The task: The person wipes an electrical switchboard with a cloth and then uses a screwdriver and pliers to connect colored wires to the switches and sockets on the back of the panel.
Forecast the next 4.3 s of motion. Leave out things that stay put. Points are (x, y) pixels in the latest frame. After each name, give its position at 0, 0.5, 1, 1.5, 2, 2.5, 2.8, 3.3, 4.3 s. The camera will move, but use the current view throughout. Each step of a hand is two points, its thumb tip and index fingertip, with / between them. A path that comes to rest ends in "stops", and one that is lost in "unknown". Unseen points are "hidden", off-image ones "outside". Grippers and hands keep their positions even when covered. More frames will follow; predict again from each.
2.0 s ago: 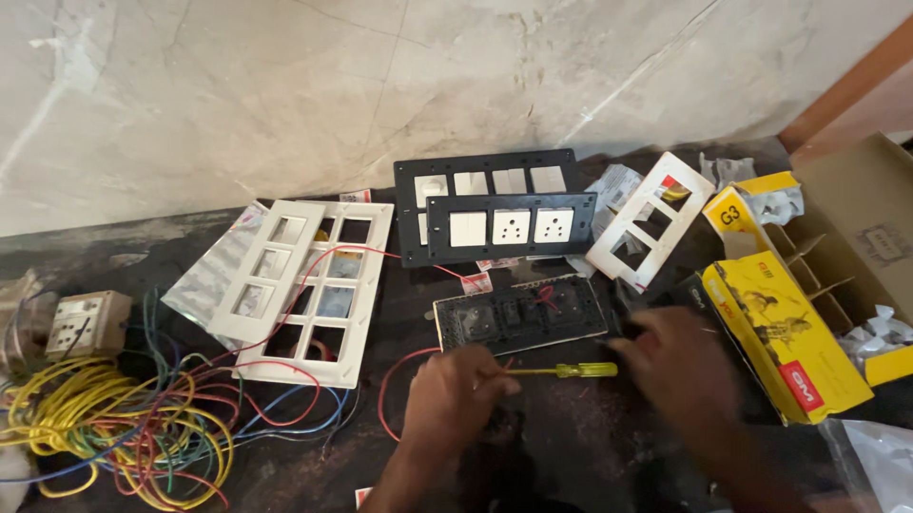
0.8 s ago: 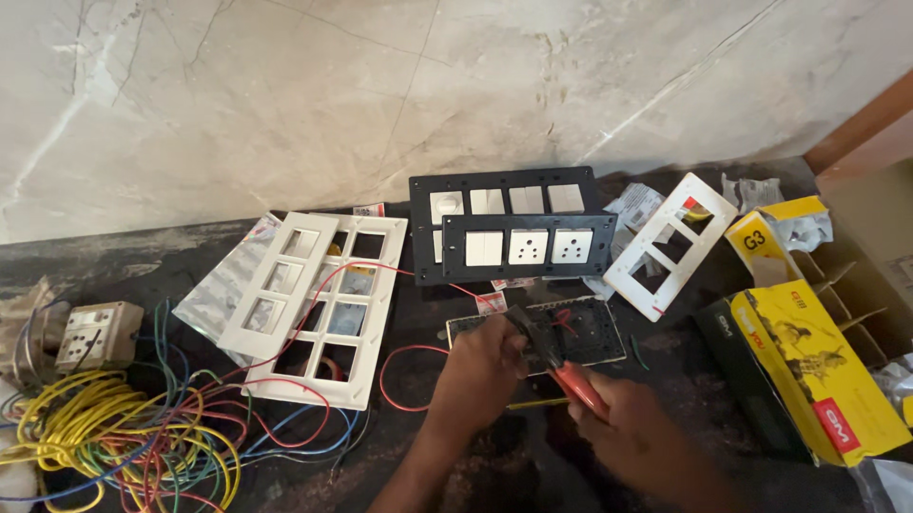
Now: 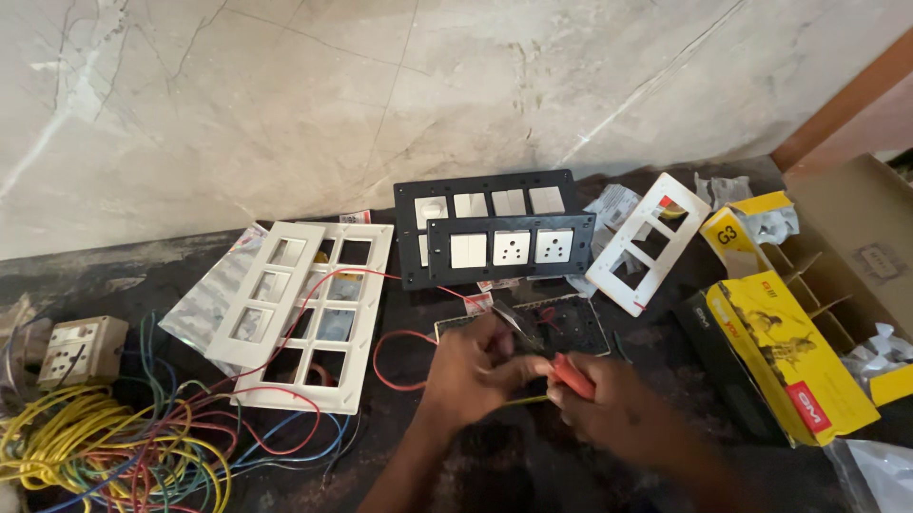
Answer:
red-handled pliers: (556, 366) (572, 361) (628, 341) (639, 365) stops
yellow screwdriver: (534, 399) (534, 399) (534, 399) (516, 377) (467, 341) (483, 340) (492, 334) (505, 326) (498, 322)
left hand: (545, 367)/(497, 360) (493, 313)/(484, 340) (505, 312)/(503, 310) (493, 319)/(495, 302) (505, 350)/(516, 344) (507, 361)/(508, 359) (508, 353)/(509, 350) (506, 335)/(504, 333) (507, 337)/(504, 337)
right hand: (552, 394)/(555, 393) (561, 363)/(541, 378) (615, 368)/(655, 347) (558, 401)/(564, 388) (525, 352)/(536, 338) (537, 367)/(540, 382) (531, 366)/(536, 352) (527, 347)/(532, 339) (529, 345)/(525, 341)

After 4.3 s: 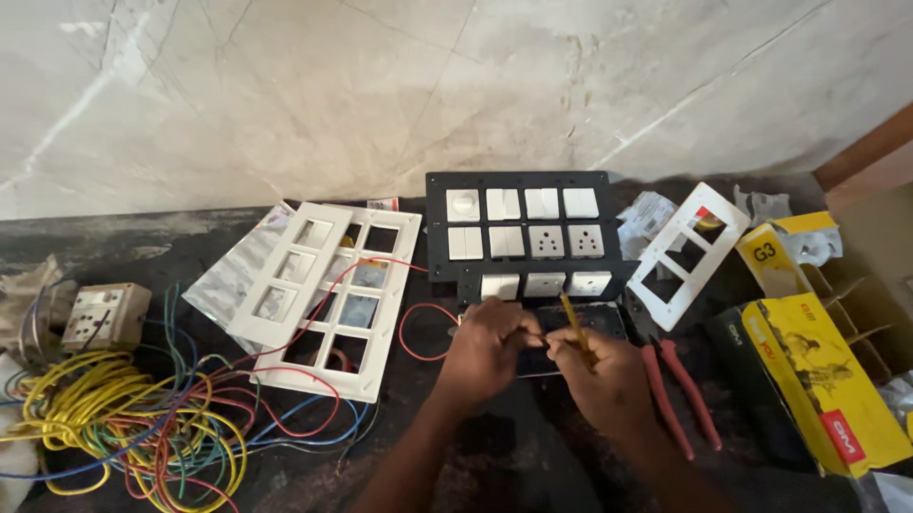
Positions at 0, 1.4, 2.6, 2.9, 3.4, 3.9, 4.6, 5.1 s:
yellow screwdriver: (576, 325) (573, 304) hidden hidden hidden (531, 342) (526, 347) (524, 347)
red wire: (402, 321) (387, 319) (400, 303) (405, 302) (400, 312) (398, 314) stops
left hand: (534, 334)/(532, 334) (508, 330)/(506, 328) (505, 313)/(501, 318) (509, 313)/(504, 310) (514, 321)/(515, 323) stops
right hand: (555, 343)/(550, 339) (574, 324)/(571, 329) (548, 307)/(555, 293) (554, 303)/(558, 294) (544, 300)/(546, 285) (560, 314)/(562, 287) (553, 310)/(558, 290) (552, 314)/(555, 292)

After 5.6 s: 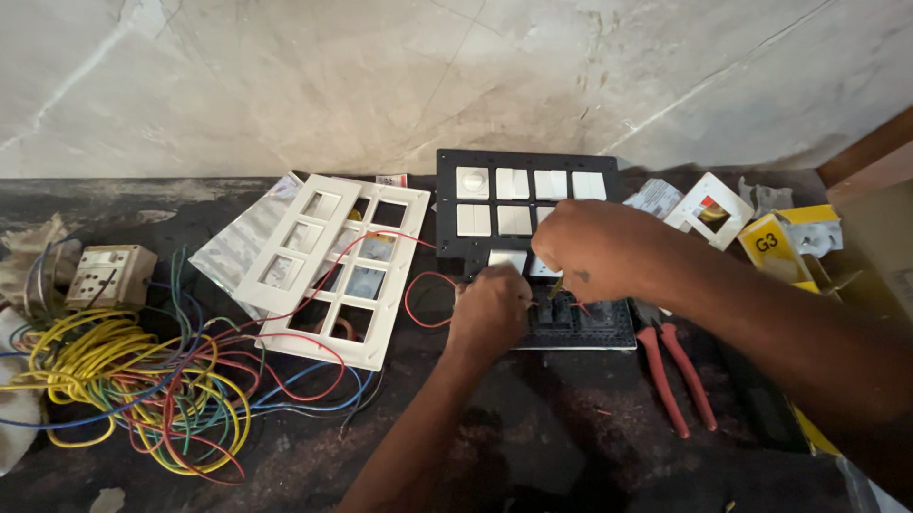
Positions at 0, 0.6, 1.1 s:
right hand: (579, 278)/(574, 272) (577, 285)/(573, 263) (562, 301)/(570, 274)

